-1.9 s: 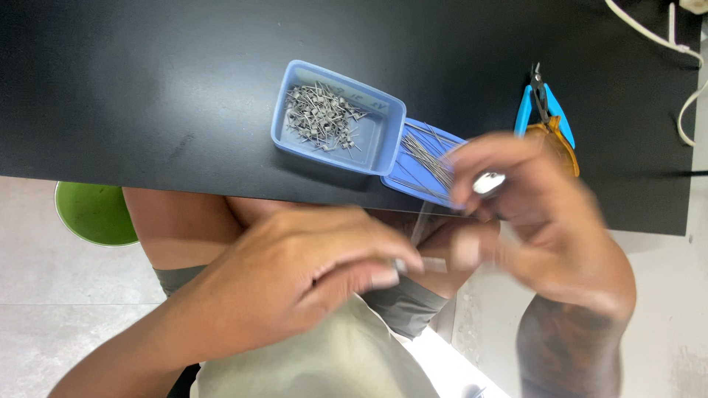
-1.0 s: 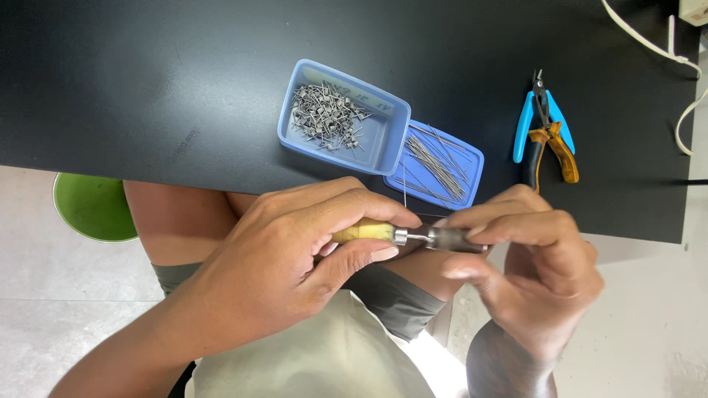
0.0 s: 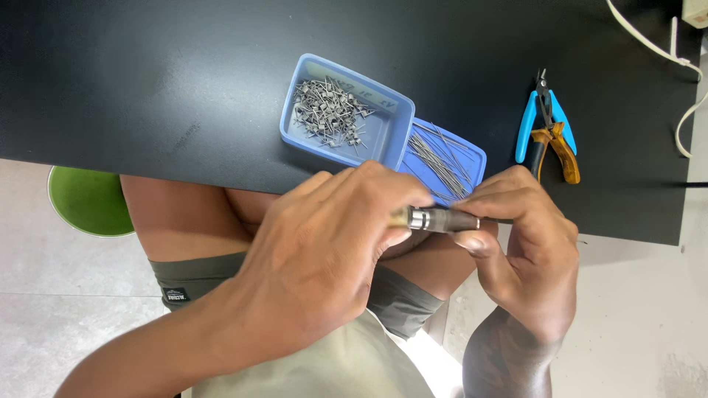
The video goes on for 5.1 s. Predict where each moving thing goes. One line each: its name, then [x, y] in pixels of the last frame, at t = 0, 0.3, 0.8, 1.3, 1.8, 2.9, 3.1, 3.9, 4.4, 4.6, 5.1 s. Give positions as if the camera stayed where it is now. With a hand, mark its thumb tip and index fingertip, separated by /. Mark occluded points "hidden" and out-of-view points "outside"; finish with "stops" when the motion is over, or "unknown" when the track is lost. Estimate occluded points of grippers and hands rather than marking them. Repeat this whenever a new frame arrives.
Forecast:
yellow-handled mandrel tool: [398, 218] [373, 205] [371, 205] [405, 215] [374, 208] [281, 119] [309, 169] [361, 253] [361, 260] [359, 261] [372, 264]
dark cylindrical winding tool: [451, 221] [445, 212] [448, 212] [450, 215] [449, 218] hidden hidden [515, 147] [521, 149] [524, 149] [532, 151]
thin metal wire: hidden hidden hidden [427, 229] [421, 227] [341, 120] hidden hidden hidden hidden hidden
left hand: [399, 213]/[416, 206] [353, 216]/[421, 192] [369, 209]/[426, 194] [371, 220]/[425, 202] [362, 227]/[426, 204] [304, 74]/[255, 88] [337, 140]/[301, 149] [381, 253]/[383, 255] [383, 264]/[382, 267] [385, 264]/[383, 269] [384, 283]/[400, 272]
right hand: [464, 238]/[461, 212] [434, 239]/[459, 190] [449, 222]/[479, 208] [452, 227]/[475, 207] [430, 229]/[451, 203] [449, 169]/[471, 152] [442, 174]/[464, 162] [463, 160]/[468, 168] [447, 171]/[459, 170] [454, 165]/[463, 169] [469, 174]/[476, 171]

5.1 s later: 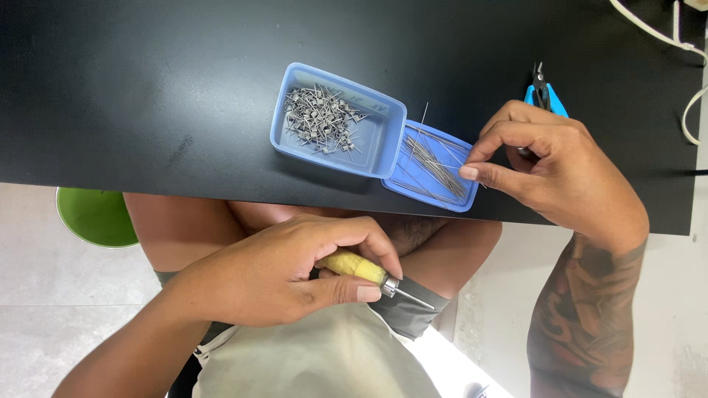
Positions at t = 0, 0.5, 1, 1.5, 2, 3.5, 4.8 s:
yellow-handled mandrel tool: [365, 272] [365, 272] [364, 272] [363, 275] [362, 283] [353, 240] [378, 237]
dark cylindrical winding tool: [524, 150] [508, 155] [506, 149] [502, 152] hidden [481, 241] [439, 240]
thin metal wire: hidden hidden hidden [444, 150] [436, 293] [385, 186] hidden
left hand: [377, 291]/[393, 279] [378, 291]/[392, 282] [376, 293]/[392, 284] [376, 296]/[391, 287] [388, 293]/[400, 291] [365, 246]/[391, 243] [379, 239]/[391, 233]
right hand: [463, 176]/[469, 172] [452, 168]/[454, 170] [449, 164]/[449, 160] [450, 167]/[452, 163] [455, 283]/[448, 279] [466, 243]/[464, 240] [444, 244]/[463, 238]

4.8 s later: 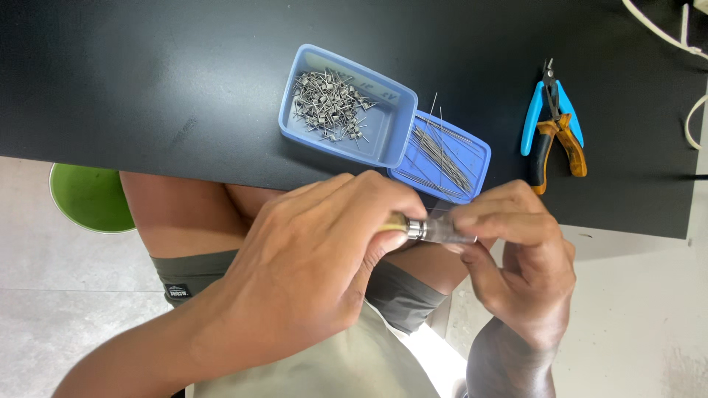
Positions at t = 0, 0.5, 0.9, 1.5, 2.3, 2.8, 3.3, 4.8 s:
yellow-handled mandrel tool: [394, 223] [396, 225] [399, 225] [374, 221] [365, 201] [276, 120] [336, 208] [368, 275]
thin metal wire: hidden [431, 216] [434, 216] [433, 232] [421, 210] [338, 117] hidden hidden
left hand: [395, 225]/[408, 219] [392, 225]/[410, 219] [398, 225]/[418, 222] [382, 228]/[438, 216] [407, 196]/[364, 178] [312, 72]/[251, 87] [370, 192]/[340, 193] [401, 289]/[402, 288]
right hand: [455, 236]/[475, 229] [467, 246]/[472, 218] [458, 240]/[481, 217] [487, 245]/[469, 239] [446, 239]/[455, 211] [456, 163]/[476, 159] [448, 161]/[459, 168] [446, 267]/[447, 267]

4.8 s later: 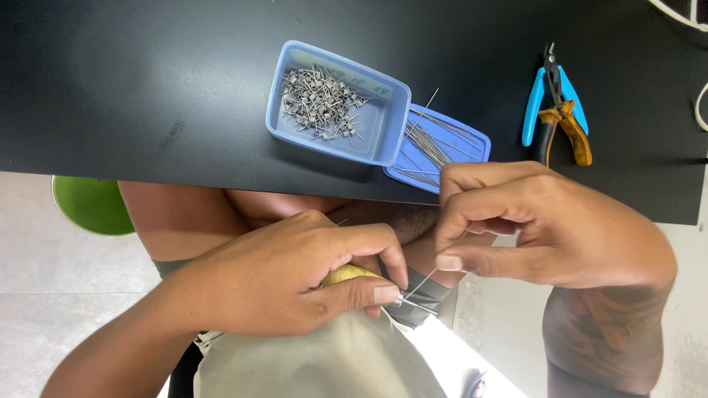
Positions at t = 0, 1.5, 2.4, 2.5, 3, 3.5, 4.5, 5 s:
yellow-handled mandrel tool: [361, 280] [360, 235] [387, 229] [391, 231] [396, 231] [366, 226] [373, 216] [249, 121]
dark cylindrical winding tool: hidden [461, 237] [443, 225] [445, 228] [444, 228] [449, 235] [439, 225] [534, 151]
thin metal wire: [425, 279] [394, 180] [401, 222] [401, 227] [405, 248] [415, 257] [421, 218] hidden
left hand: [393, 294]/[396, 291] [381, 246]/[402, 233] [372, 218]/[388, 231] [387, 223]/[408, 214] [368, 236]/[413, 224] [373, 230]/[424, 228] [394, 233]/[388, 206] [305, 74]/[248, 84]
right hand: [440, 270]/[442, 268] [455, 259]/[493, 233] [441, 234]/[470, 220] [454, 249]/[451, 217] [464, 246]/[455, 232] [471, 251]/[462, 244] [457, 242]/[452, 243] [499, 139]/[479, 132]

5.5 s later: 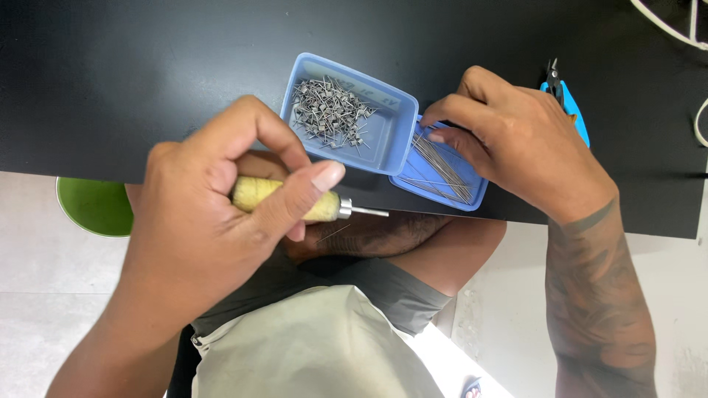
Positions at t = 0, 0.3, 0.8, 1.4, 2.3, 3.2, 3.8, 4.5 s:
yellow-handled mandrel tool: [308, 202] [315, 216] [332, 230] [362, 258] [365, 263] [371, 257] [365, 293] [403, 316]
dark cylindrical winding tool: hidden hidden hidden [517, 145] hidden [537, 149] hidden hidden
thin metal wire: [425, 125] [425, 125] [425, 125] [425, 125] [425, 125] [489, 160] [426, 289] [426, 299]
left hand: [335, 167]/[293, 183] [344, 189]/[305, 206] [359, 207]/[322, 218] [385, 256]/[383, 256] [392, 274]/[383, 267] [383, 276]/[400, 259] [393, 313]/[399, 304] [401, 321]/[420, 322]
right hand: [442, 129]/[433, 120] [439, 165]/[451, 143] [450, 166]/[456, 164] [461, 172]/[462, 168] [440, 169]/[469, 149] [484, 168]/[489, 176] [429, 290]/[434, 290] [428, 293]/[439, 294]

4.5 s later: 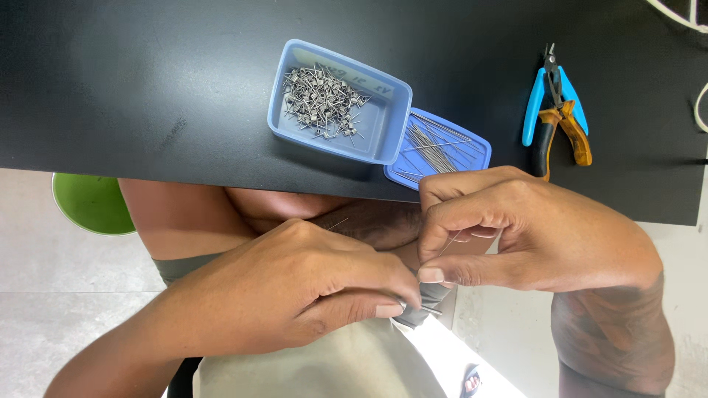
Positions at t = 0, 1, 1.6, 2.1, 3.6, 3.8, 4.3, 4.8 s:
yellow-handled mandrel tool: [398, 303] [362, 231] [396, 231] [362, 220] [361, 219] [400, 227] [346, 200] [245, 113]
thin metal wire: [420, 283] [393, 182] [439, 216] [407, 266] [409, 237] [418, 236] [404, 207] [310, 102]
left hand: [396, 307]/[416, 308] [376, 244]/[399, 225] [386, 216]/[397, 225] [389, 216]/[418, 217] [389, 218]/[428, 205] [391, 221]/[409, 225] [394, 188]/[331, 176] [273, 62]/[200, 76]
right hand: [424, 280]/[435, 280] [451, 255]/[479, 226] [465, 235]/[448, 236] [466, 244]/[449, 236] [469, 276]/[450, 196] [430, 239]/[452, 209] [438, 240]/[451, 211] [445, 167]/[456, 130]

